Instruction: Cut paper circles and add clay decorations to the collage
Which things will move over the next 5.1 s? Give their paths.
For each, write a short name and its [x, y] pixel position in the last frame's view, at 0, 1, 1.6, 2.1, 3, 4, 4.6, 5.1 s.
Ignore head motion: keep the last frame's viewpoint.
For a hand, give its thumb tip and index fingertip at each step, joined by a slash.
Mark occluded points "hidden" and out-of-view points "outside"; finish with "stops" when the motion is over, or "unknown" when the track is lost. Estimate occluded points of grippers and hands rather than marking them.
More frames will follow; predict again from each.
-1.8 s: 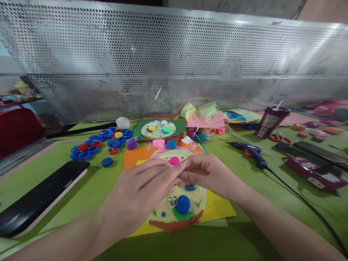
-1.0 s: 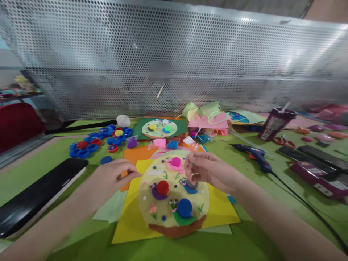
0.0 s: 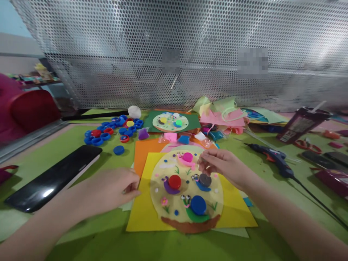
left hand: [137, 189]/[125, 196] [144, 186]/[134, 193] [145, 188]/[139, 195] [146, 188]/[138, 195] [145, 188]/[136, 196] unknown
right hand: [199, 155]/[201, 165] [200, 177]/[191, 176] [190, 184]/[191, 183] [190, 183]/[192, 183] [192, 179]/[193, 181] [216, 188]/[220, 191] [199, 186]/[202, 189] [190, 185]/[193, 189]

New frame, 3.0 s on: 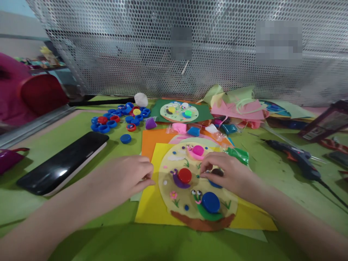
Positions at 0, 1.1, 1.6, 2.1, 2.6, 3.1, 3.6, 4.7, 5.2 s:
right hand: [203, 173]/[204, 175] [231, 185]/[236, 189] [211, 181]/[215, 185] [201, 179]/[204, 184] [203, 177]/[205, 183] [203, 178]/[203, 180] [204, 176]/[203, 179] [202, 175]/[199, 177] [203, 176]/[200, 177]

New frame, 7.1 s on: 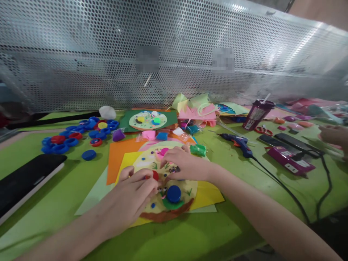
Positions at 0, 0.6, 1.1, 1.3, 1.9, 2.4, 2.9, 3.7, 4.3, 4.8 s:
left hand: [150, 187]/[158, 190] [155, 189]/[163, 189] [154, 186]/[161, 191] [151, 186]/[158, 193] [152, 184]/[161, 188] [158, 184]/[156, 196] [160, 184]/[158, 196] [153, 181]/[156, 190] [154, 184]/[157, 192] [152, 183]/[156, 190]
right hand: [166, 179]/[163, 171] [166, 179]/[164, 170] [168, 177]/[164, 171] [169, 177]/[164, 172] [173, 168]/[164, 170] [174, 173]/[158, 170] stops

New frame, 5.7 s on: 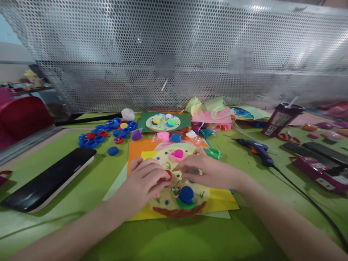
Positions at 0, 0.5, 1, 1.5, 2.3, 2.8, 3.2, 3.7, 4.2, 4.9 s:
left hand: [169, 183]/[167, 181] [168, 167]/[178, 157] [173, 184]/[171, 150] [172, 182]/[179, 151] [173, 191]/[192, 169] [177, 193]/[193, 170] [172, 184]/[179, 155] [170, 178]/[167, 146] [167, 174]/[169, 151] [168, 176]/[171, 179]
right hand: [183, 176]/[176, 175] [177, 173]/[179, 175] [180, 176]/[185, 177] [175, 179]/[189, 176] [179, 175]/[179, 159] [182, 176]/[178, 163] [179, 184]/[180, 173] [174, 191]/[177, 178] [196, 154]/[194, 159] [211, 141]/[212, 146]

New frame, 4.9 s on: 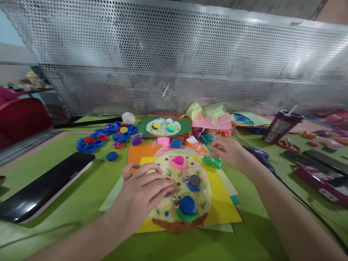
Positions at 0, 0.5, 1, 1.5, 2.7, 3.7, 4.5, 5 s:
small green clay piece: hidden hidden [178, 183] [188, 193] hidden hidden hidden hidden
left hand: [169, 185]/[172, 188] [168, 185]/[171, 185] [173, 185]/[174, 188] [181, 203]/[193, 203] [185, 210]/[192, 195] [188, 213]/[189, 194] [187, 208]/[186, 196] [184, 202]/[184, 186]
right hand: [213, 148]/[214, 153] [212, 163]/[219, 168] [197, 175]/[210, 178] [190, 192]/[199, 194] [185, 183]/[192, 185] [184, 182]/[187, 182] [176, 181]/[184, 179] [175, 178]/[185, 174]

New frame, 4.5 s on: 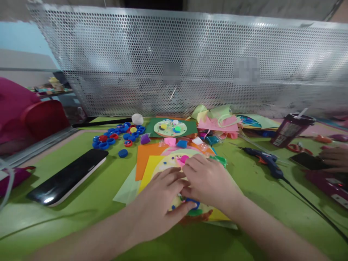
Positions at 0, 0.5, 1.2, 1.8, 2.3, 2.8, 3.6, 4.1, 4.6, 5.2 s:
small green clay piece: hidden hidden hidden [181, 182] [181, 182] [183, 182] [181, 180] [182, 180] [187, 173] [180, 188]
left hand: [192, 202]/[191, 191] [190, 196]/[189, 183] [190, 200]/[187, 192] [176, 188]/[185, 177] [177, 186]/[186, 181] [182, 183]/[182, 164] [183, 181]/[178, 161] [184, 179]/[178, 161] [168, 162]/[169, 153] [171, 167]/[164, 152]
right hand: [182, 177]/[190, 176] [181, 174]/[191, 172] [180, 172]/[188, 172] [180, 177]/[193, 171] [180, 184]/[195, 172] [182, 182]/[191, 180] [185, 178]/[181, 179] [185, 178]/[185, 181] [190, 173]/[188, 176] [184, 189]/[182, 191]

